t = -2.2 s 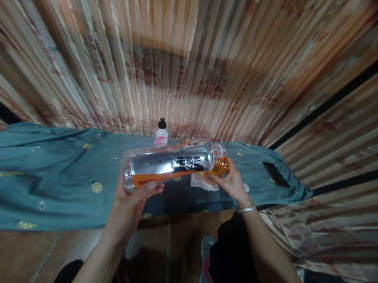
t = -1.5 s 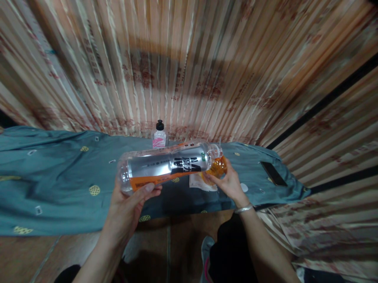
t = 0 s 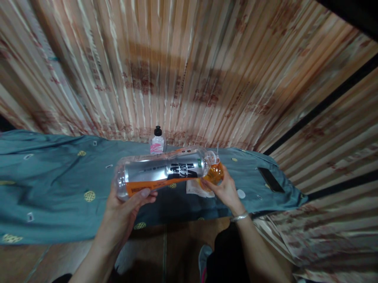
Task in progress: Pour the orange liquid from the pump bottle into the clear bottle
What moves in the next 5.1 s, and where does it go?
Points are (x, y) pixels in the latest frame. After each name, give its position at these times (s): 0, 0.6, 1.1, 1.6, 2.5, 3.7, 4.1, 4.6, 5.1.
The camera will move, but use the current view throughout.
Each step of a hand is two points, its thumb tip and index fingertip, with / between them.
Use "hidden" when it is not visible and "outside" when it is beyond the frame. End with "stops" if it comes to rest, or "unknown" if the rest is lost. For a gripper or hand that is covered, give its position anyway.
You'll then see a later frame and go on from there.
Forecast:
left hand: (152, 187)/(140, 176) (152, 184)/(141, 174) (152, 184)/(139, 167) (153, 183)/(140, 169) (152, 183)/(142, 176) (152, 183)/(142, 183) (153, 184)/(143, 183) (146, 185)/(141, 176) (147, 185)/(141, 173)

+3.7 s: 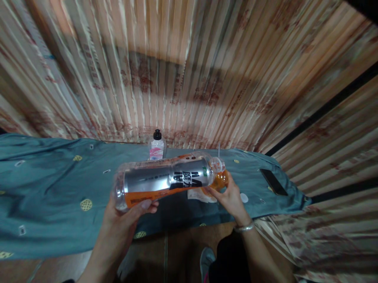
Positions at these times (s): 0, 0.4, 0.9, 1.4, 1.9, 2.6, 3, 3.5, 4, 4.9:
left hand: (152, 196)/(141, 193) (154, 197)/(143, 195) (146, 199)/(140, 186) (147, 198)/(140, 183) (148, 198)/(139, 181) (147, 198)/(139, 183) (147, 198)/(139, 184) (149, 197)/(140, 184) (149, 198)/(141, 188) (149, 199)/(141, 192)

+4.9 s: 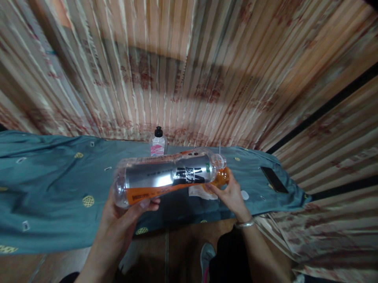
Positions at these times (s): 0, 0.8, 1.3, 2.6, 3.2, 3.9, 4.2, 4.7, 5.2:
left hand: (152, 195)/(143, 188) (152, 194)/(143, 189) (150, 195)/(141, 185) (151, 194)/(142, 191) (153, 193)/(142, 185) (152, 193)/(139, 176) (152, 192)/(140, 177) (151, 193)/(141, 185) (152, 193)/(141, 184)

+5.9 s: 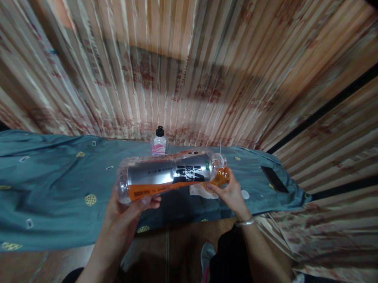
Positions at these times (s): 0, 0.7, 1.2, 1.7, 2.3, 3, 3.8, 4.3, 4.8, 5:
left hand: (153, 191)/(146, 188) (152, 191)/(143, 188) (152, 191)/(141, 182) (152, 191)/(139, 177) (151, 190)/(139, 174) (151, 190)/(137, 174) (151, 192)/(138, 176) (150, 191)/(138, 175) (151, 191)/(137, 176) (150, 191)/(138, 178)

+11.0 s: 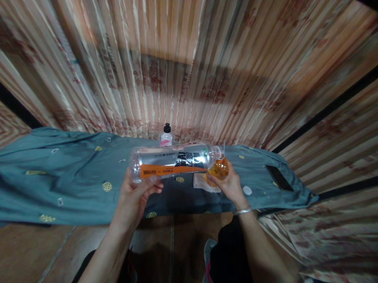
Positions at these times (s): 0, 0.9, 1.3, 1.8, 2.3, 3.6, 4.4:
left hand: (161, 175)/(147, 166) (161, 175)/(148, 164) (160, 175)/(147, 165) (160, 174)/(150, 166) (162, 173)/(151, 164) (157, 172)/(152, 159) (158, 173)/(150, 163)

